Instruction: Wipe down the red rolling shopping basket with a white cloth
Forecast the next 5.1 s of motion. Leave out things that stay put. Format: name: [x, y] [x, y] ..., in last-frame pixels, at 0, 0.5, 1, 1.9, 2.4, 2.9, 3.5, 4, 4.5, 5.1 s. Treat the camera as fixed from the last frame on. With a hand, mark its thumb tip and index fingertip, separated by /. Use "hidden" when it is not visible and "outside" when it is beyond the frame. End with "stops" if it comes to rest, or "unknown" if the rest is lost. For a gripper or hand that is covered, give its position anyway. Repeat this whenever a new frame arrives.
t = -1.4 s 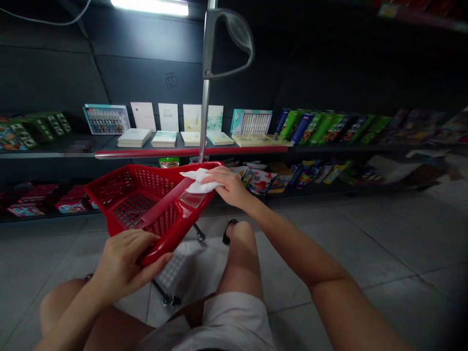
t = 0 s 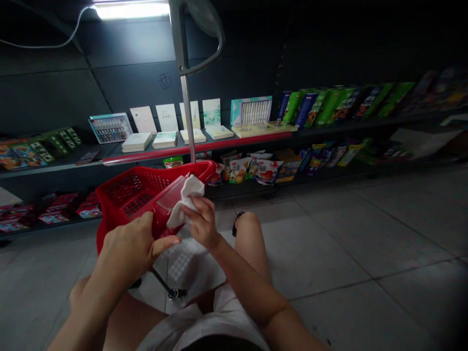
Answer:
red rolling shopping basket: [148, 201] [144, 209] [148, 210] [156, 212] [146, 214] [139, 215] [147, 212] [152, 213] [157, 213] [149, 210]
white cloth: [186, 199] [190, 193] [201, 202] [211, 165] [196, 184] [184, 212] [190, 240] [191, 239] [192, 239] [183, 211]
left hand: [175, 232]/[152, 229] [142, 250]/[126, 249] unknown
right hand: [189, 218]/[178, 208] [209, 199]/[190, 196] [219, 203]/[201, 206] [229, 160]/[221, 147] [202, 193]/[194, 189] [196, 210]/[186, 206] [189, 257]/[186, 238] unknown

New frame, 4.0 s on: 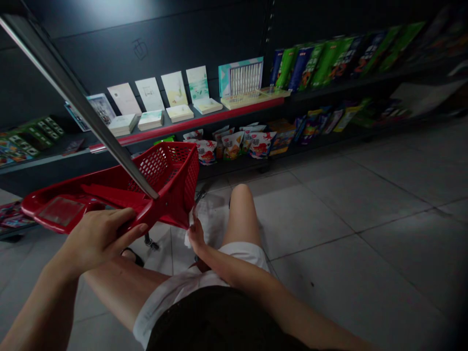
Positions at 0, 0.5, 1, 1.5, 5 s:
red rolling shopping basket: [135, 188] [141, 188] [134, 188] [128, 189] [118, 195]
white cloth: [183, 213] [185, 213] [173, 189] [171, 175] [184, 174]

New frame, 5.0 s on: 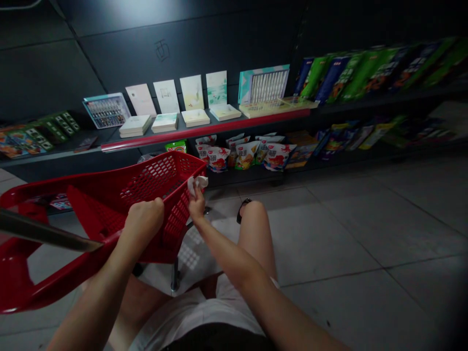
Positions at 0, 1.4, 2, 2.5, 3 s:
red rolling shopping basket: [124, 207] [122, 208] [117, 210] [124, 214] [136, 207]
white cloth: [196, 184] hidden [191, 190] [189, 196] [215, 198]
left hand: [156, 207]/[156, 212] [154, 212]/[153, 217] [153, 213]/[152, 217] [154, 220]/[155, 224] [155, 223]/[144, 227]

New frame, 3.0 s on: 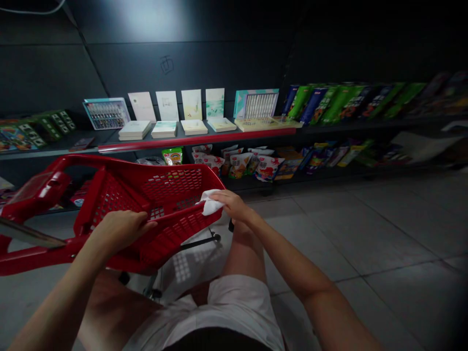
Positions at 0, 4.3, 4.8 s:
red rolling shopping basket: [135, 207] [140, 215] [145, 214]
white cloth: [211, 202] [136, 204] [141, 206]
left hand: [154, 223]/[142, 227] [203, 265]/[191, 259] [203, 264]/[190, 258]
right hand: [224, 201]/[210, 198] [157, 215]/[154, 213] unknown

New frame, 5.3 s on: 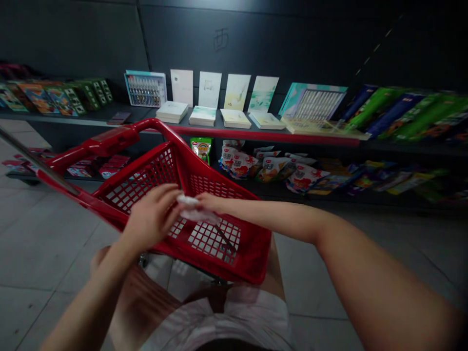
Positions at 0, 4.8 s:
left hand: [183, 210]/[185, 198] [128, 158]/[127, 150]

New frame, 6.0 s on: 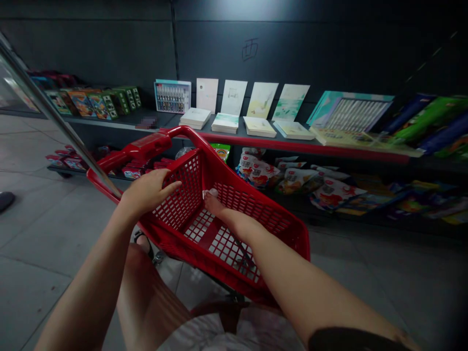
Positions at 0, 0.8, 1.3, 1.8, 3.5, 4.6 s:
red rolling shopping basket: [207, 214] [208, 216] [205, 213] [205, 213] [205, 224] [203, 224]
white cloth: [234, 176] [281, 223] [191, 135] [211, 165] hidden [132, 207]
left hand: [181, 183]/[174, 177] [186, 187]/[177, 178] [281, 312]/[249, 282] [277, 317]/[241, 280] [287, 321]/[272, 312] [291, 333]/[261, 317]

